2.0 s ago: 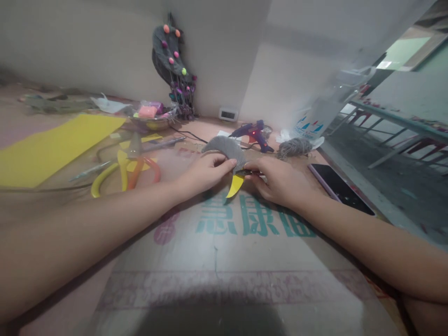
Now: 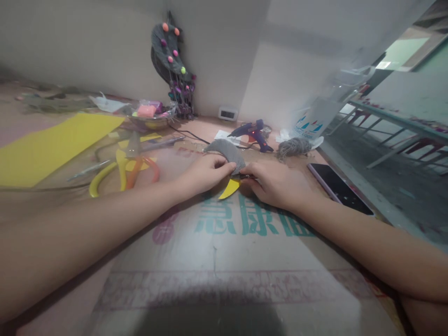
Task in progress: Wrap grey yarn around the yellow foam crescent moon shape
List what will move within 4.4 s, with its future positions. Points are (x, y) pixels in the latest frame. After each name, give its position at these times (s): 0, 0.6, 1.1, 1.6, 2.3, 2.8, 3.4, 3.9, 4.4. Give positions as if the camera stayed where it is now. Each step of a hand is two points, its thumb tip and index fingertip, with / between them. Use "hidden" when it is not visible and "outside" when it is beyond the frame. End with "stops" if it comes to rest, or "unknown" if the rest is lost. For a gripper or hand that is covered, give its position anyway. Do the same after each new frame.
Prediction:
yellow foam crescent wrapped in grey yarn: (234, 155) (234, 154) (233, 155) (233, 153) (238, 153) (239, 151) stops
small dark thread snips: (245, 176) (248, 173) (243, 177) (251, 168) (260, 162) (259, 163) (258, 162) (260, 162) (258, 168)
left hand: (238, 164)/(224, 180) (237, 164)/(224, 180) (236, 165)/(224, 179) (237, 162)/(225, 178) (238, 169)/(231, 176) stops
right hand: (246, 178)/(239, 173) (247, 176)/(243, 170) (244, 180)/(241, 176) (246, 174)/(245, 163) (247, 164)/(248, 171) (247, 164)/(252, 174) (247, 164)/(250, 173) (247, 162)/(249, 171) (244, 168)/(251, 177)

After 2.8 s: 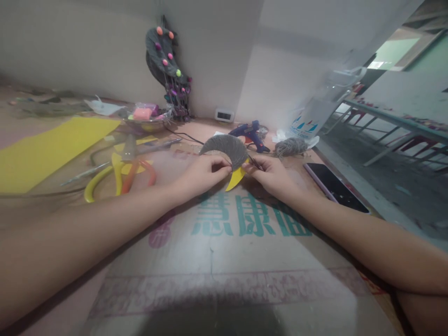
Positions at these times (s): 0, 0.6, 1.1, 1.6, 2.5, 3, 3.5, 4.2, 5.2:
left hand: (230, 169)/(231, 176) (233, 171)/(231, 177) (229, 164)/(229, 172) (234, 169)/(229, 175) (235, 171)/(219, 179) (234, 171)/(224, 177) (231, 167)/(229, 173) stops

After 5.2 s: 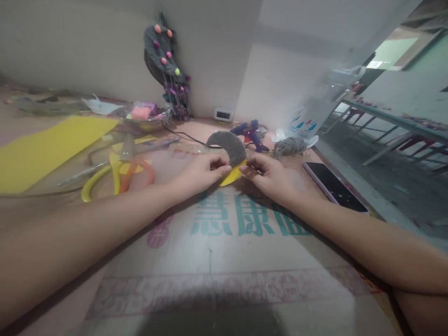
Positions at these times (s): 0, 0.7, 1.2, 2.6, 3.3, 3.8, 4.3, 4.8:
yellow foam crescent wrapped in grey yarn: (235, 150) (224, 153) (223, 150) (226, 152) stops
small dark thread snips: (254, 169) (250, 176) (251, 170) (254, 169) (255, 171) (245, 169) stops
left hand: (231, 169)/(227, 174) (240, 169)/(239, 174) (234, 156)/(239, 165) (240, 169)/(229, 175) (237, 169)/(232, 173) (234, 166)/(232, 171) (233, 167)/(231, 170) (231, 168)/(230, 172)
right hand: (240, 167)/(243, 171) (238, 180)/(235, 173) (239, 169)/(235, 168) (240, 171)/(238, 177) (240, 169)/(239, 175) (245, 172)/(236, 164) stops

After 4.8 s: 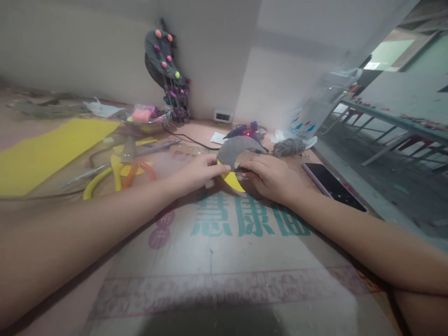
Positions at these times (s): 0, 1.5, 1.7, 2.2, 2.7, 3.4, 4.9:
right hand: (245, 170)/(238, 168) (244, 172)/(236, 168) (245, 172)/(238, 166) (243, 173)/(237, 167) (243, 170)/(240, 165) (237, 174)/(240, 180) (238, 174)/(238, 178)

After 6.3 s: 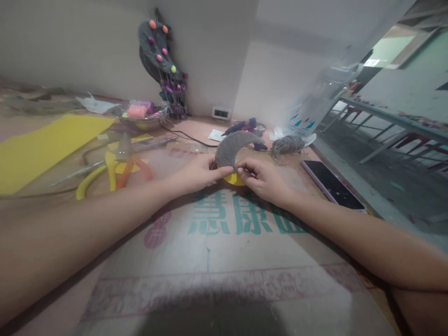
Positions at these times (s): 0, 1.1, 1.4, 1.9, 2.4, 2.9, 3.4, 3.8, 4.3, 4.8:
right hand: (239, 173)/(236, 177) (242, 169)/(236, 162) (242, 169)/(237, 163) (243, 168)/(238, 162) (241, 172)/(235, 166) (239, 173)/(235, 169) (239, 173)/(235, 169) (239, 172)/(235, 169) (240, 172)/(236, 169) (240, 172)/(235, 165)

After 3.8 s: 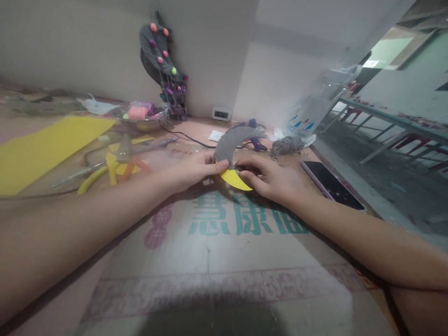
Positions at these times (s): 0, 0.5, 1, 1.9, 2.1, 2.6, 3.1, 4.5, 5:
small dark thread snips: (243, 168) (243, 168) (243, 168) (251, 164) (253, 169) (250, 172) (250, 171) (249, 173) (254, 170)
left hand: (233, 165)/(230, 169) (234, 165)/(231, 169) (233, 164)/(229, 170) (235, 163)/(231, 169) (236, 166)/(230, 171) (236, 167)/(226, 174) (235, 167)/(229, 173) (235, 169)/(232, 174) (227, 149)/(227, 168)
right hand: (239, 173)/(235, 169) (240, 173)/(236, 170) (240, 172)/(235, 166) (242, 166)/(241, 164) (237, 171)/(237, 173) (237, 172)/(238, 178) (235, 172)/(237, 177) (234, 175)/(239, 177) (239, 168)/(242, 174)

